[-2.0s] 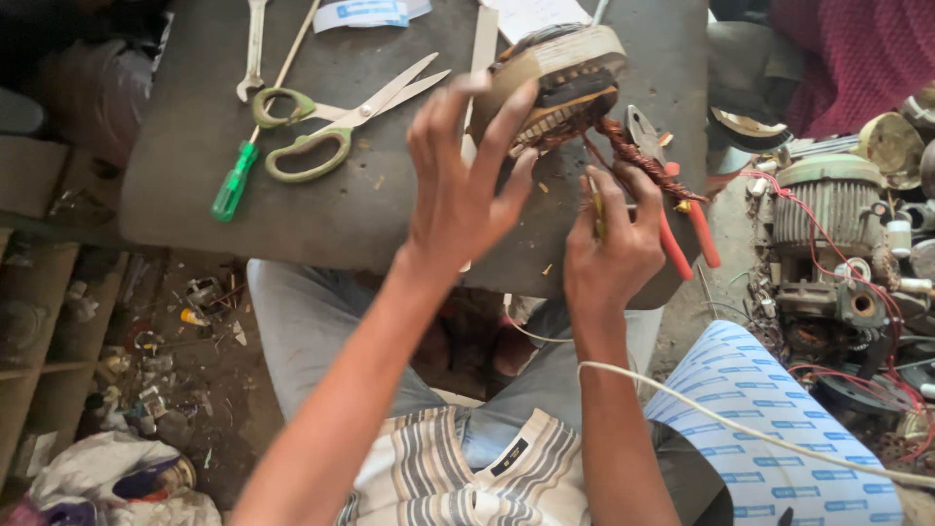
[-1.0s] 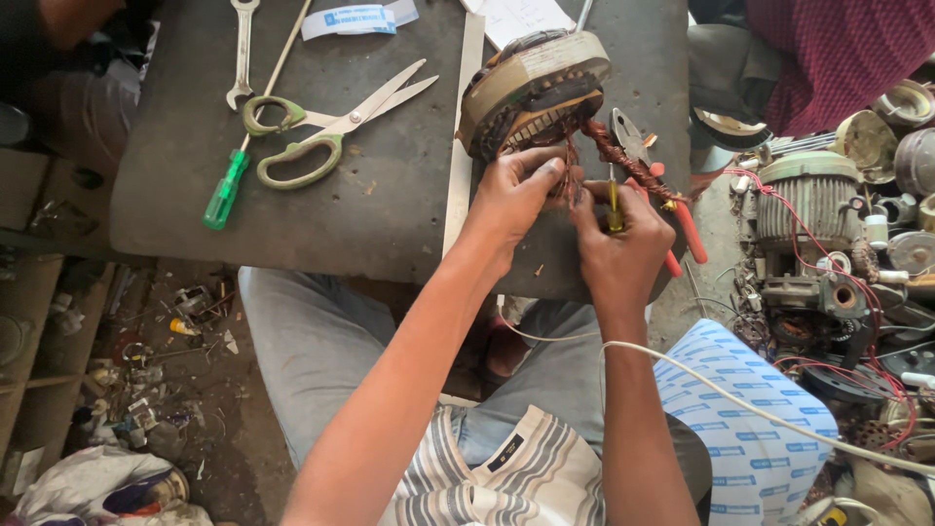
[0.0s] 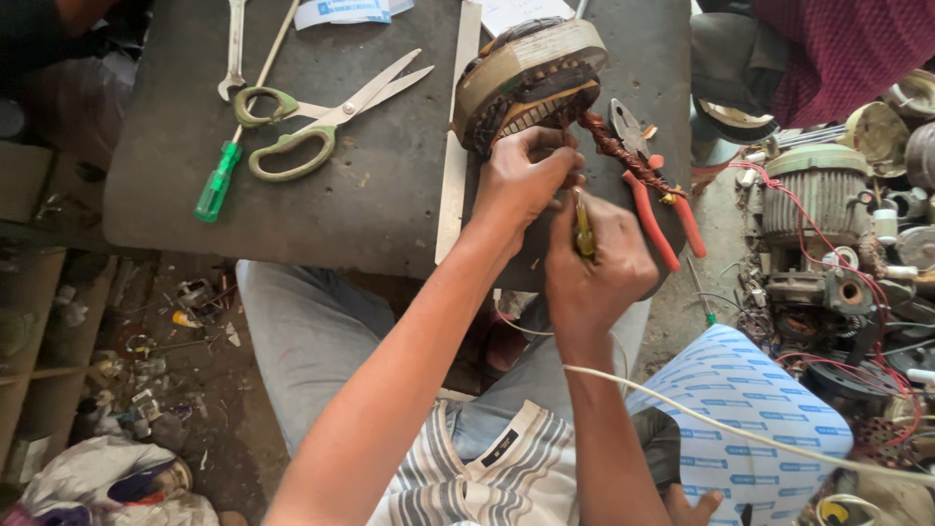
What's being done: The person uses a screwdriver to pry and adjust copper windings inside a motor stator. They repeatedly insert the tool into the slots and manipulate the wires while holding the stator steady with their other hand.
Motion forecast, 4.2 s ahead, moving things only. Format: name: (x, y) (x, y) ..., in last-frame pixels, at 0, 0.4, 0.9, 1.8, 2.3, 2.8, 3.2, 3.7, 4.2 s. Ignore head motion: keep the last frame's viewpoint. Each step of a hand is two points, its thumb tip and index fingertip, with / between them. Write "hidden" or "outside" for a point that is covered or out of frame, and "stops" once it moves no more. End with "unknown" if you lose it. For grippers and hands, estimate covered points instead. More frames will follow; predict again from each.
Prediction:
small yellow screwdriver: (581, 225) (617, 209) (572, 228) (634, 200) (624, 190) (588, 264) (628, 211) (590, 257) (625, 217)
thin twisted copper wire strand: (570, 158) (575, 176) (567, 164) (573, 159) (575, 165) stops
right hand: (572, 202)/(585, 190) (604, 193)/(616, 188) (566, 215)/(592, 176) (587, 204)/(588, 181) (594, 187)/(579, 184) (578, 225)/(602, 200) (586, 188)/(584, 176) (573, 227)/(605, 202) (603, 206)/(582, 212)

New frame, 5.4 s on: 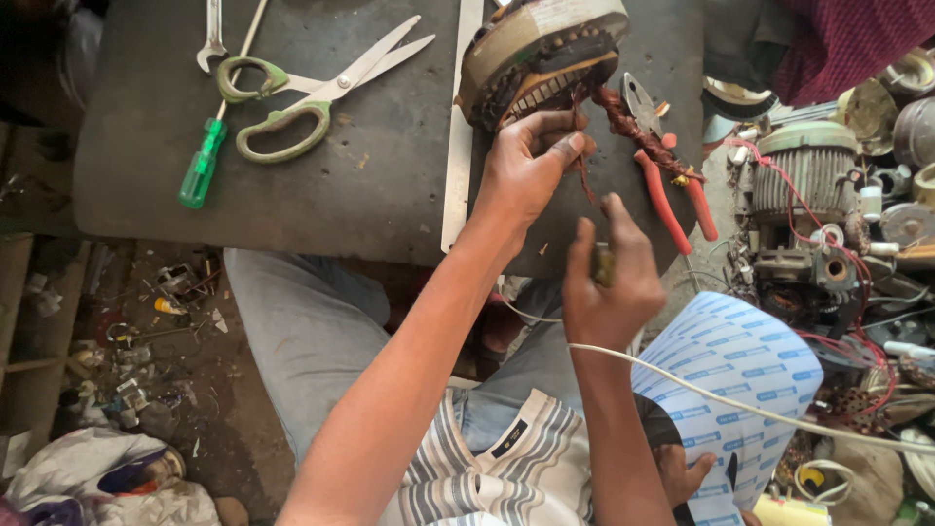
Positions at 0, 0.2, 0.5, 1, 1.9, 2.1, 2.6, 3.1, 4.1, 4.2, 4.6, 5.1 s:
small yellow screwdriver: (602, 262) (593, 236) (617, 229) (597, 230) (606, 213) (615, 207) (609, 212) (618, 255) (623, 208) (634, 220) (540, 142) (565, 170)
thin twisted copper wire strand: (580, 153) (579, 153) (580, 154) (581, 154) (576, 146) (579, 149) (577, 151) (579, 155) (580, 147) (589, 129) stops
left hand: (582, 134)/(585, 123) (580, 133)/(584, 124) (577, 135)/(582, 124) (578, 135)/(583, 124) (579, 139)/(584, 128) (579, 139)/(588, 127) (580, 139)/(584, 128) (582, 141)/(586, 128) (565, 154)/(567, 126) (566, 177)/(558, 136) (511, 118)/(512, 23) (509, 125)/(509, 37)
right hand: (591, 223)/(618, 198) (583, 200)/(601, 174) (604, 197)/(578, 187) (581, 199)/(595, 183) (577, 188)/(572, 192) (601, 196)/(578, 197) (583, 189)/(589, 193) (597, 208)/(615, 195) (586, 189)/(588, 186) (603, 203)/(616, 188) (547, 167)/(550, 131) (554, 162)/(557, 143)

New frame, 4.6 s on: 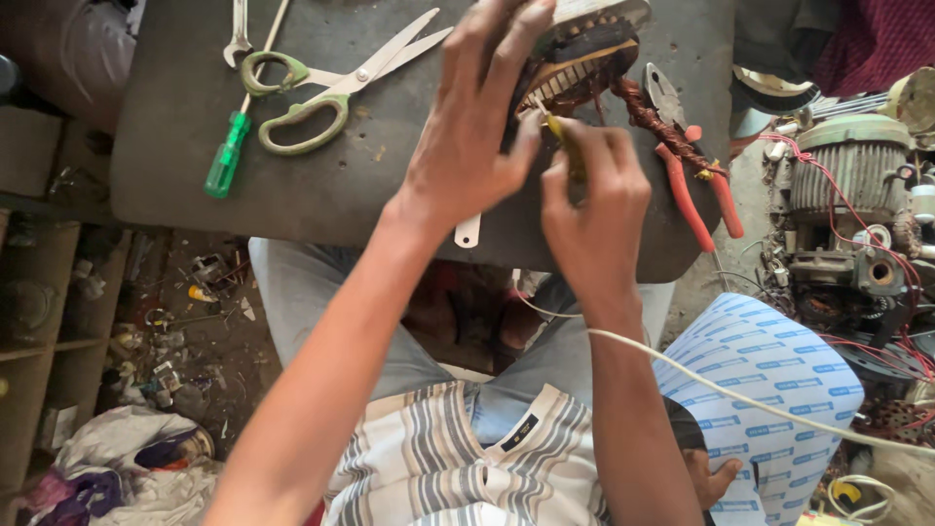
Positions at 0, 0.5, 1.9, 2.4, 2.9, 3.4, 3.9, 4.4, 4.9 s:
small yellow screwdriver: (560, 134) (585, 163) (555, 96) (593, 136) (619, 158) (601, 179) (584, 132) (577, 127) (585, 140)
left hand: (530, 110)/(530, 12) (528, 117)/(528, 26) (506, 123)/(521, 33) (503, 126)/(523, 31) (504, 124)/(525, 31) (509, 122)/(528, 26) (516, 119)/(533, 22) (516, 118)/(537, 20) (520, 122)/(542, 27)
right hand: (566, 160)/(569, 123) (574, 154)/(577, 135) (542, 86)/(564, 72) (573, 104)/(586, 91) (605, 124)/(603, 115) (584, 138)/(593, 108) (585, 122)/(591, 106) (577, 113)/(585, 103) (574, 120)/(592, 110)

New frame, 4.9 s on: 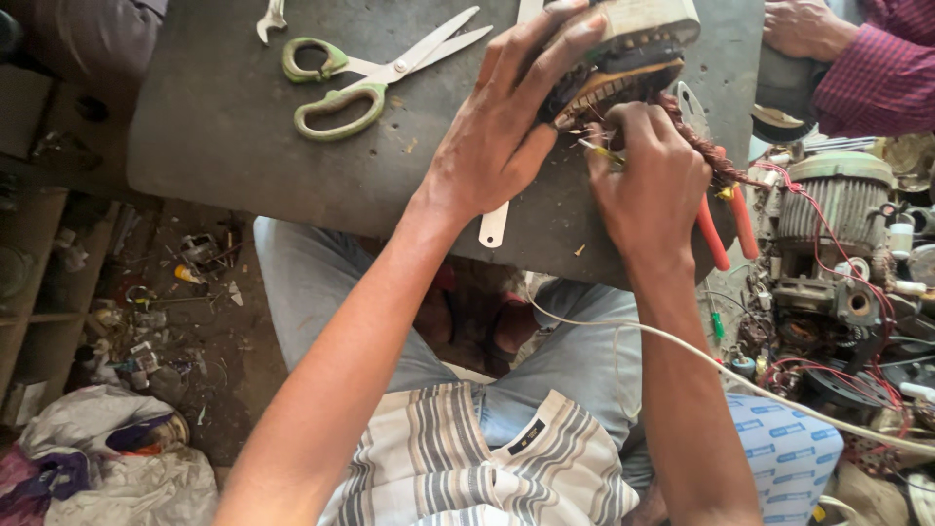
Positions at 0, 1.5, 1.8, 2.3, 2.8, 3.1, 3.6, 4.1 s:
motor stator with copper windings: (615, 53) (598, 64) (598, 64) (598, 64) (600, 74) (590, 59) stops
small yellow screwdriver: (603, 152) (684, 217) (683, 221) (637, 239) (681, 234) (662, 236) (668, 234) (677, 224)
left hand: (545, 128)/(580, 36) (614, 143)/(612, 119) (627, 145)/(633, 127) (632, 147)/(634, 138) (626, 171)/(630, 143) (634, 155)/(630, 127) (627, 165)/(623, 134) (630, 173)/(626, 124)
right hand: (594, 132)/(613, 123) (666, 187)/(668, 173) (645, 190)/(655, 179) (636, 213)/(633, 181) (653, 189)/(659, 179) (625, 192)/(634, 197) (659, 196)/(666, 185) (647, 191)/(657, 181)

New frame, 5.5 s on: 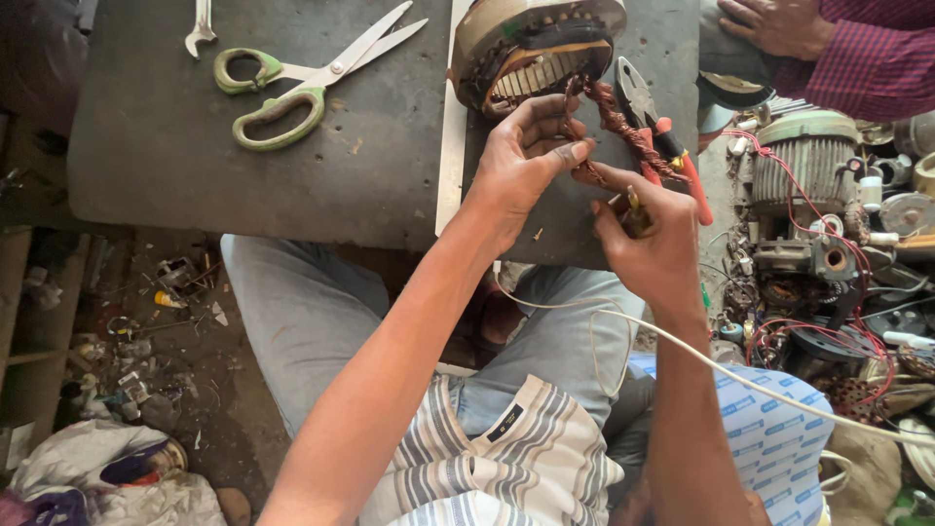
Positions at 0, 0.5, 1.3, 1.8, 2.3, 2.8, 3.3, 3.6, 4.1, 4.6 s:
small yellow screwdriver: (634, 209) (611, 200) (607, 236) (616, 223) (612, 219) (619, 229) (624, 215) (642, 222) (621, 234) (566, 249)
thin twisted copper wire strand: (577, 146) (579, 137) (585, 138) (586, 139) (586, 140) (588, 140) (587, 138) (584, 139) (583, 141) (592, 133)
left hand: (587, 149)/(577, 103) (585, 151)/(576, 106) (591, 153)/(582, 109) (589, 154)/(583, 113) (597, 152)/(585, 110) (592, 155)/(587, 114) (597, 153)/(587, 112) (592, 151)/(584, 112) (590, 153)/(582, 111) (498, 142)/(482, 76)
right hand: (598, 201)/(593, 169) (587, 172)/(600, 170) (597, 187)/(621, 167) (612, 168)/(593, 189) (598, 191)/(608, 166) (625, 177)/(608, 187) (600, 182)/(585, 193) (598, 196)/(596, 185) (609, 185)/(597, 183) (549, 255)/(550, 208)

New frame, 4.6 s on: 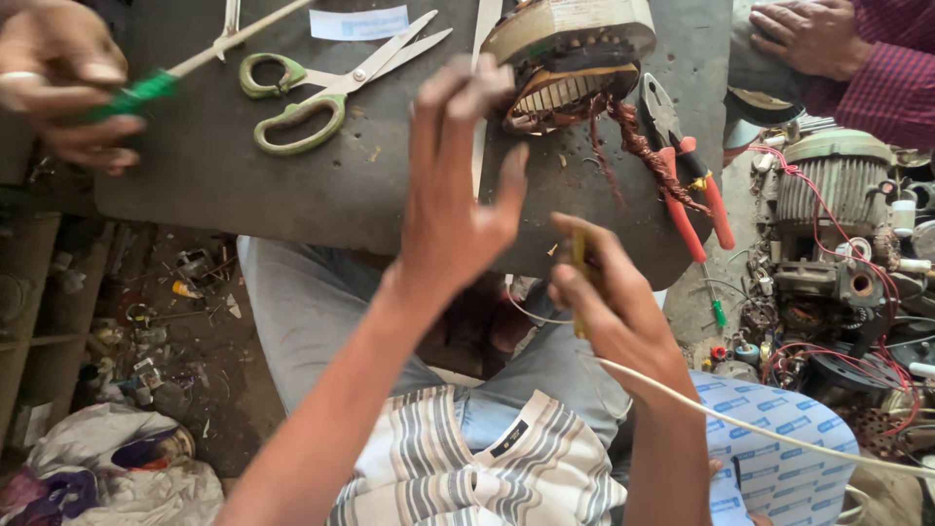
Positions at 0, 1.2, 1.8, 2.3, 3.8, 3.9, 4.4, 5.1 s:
motor stator with copper windings: (567, 58) (575, 73) (580, 64) (569, 61) (549, 67) stops
small yellow screwdriver: (580, 263) (580, 179) (577, 173) (577, 171) (571, 211) (585, 211) (595, 214) (627, 196)
left hand: (517, 153)/(504, 88) (534, 146)/(524, 54) (534, 143)/(536, 44) (528, 147)/(525, 44) (564, 143)/(558, 139) (561, 152)/(550, 149) (564, 142)/(555, 136) (584, 156)/(589, 158)
right hand: (563, 269)/(566, 221) (571, 183)/(580, 146) (569, 169)/(584, 134) (567, 162)/(579, 130) (571, 207)/(586, 194) (572, 209)/(594, 197) (590, 205)/(606, 173) (608, 200)/(598, 186)

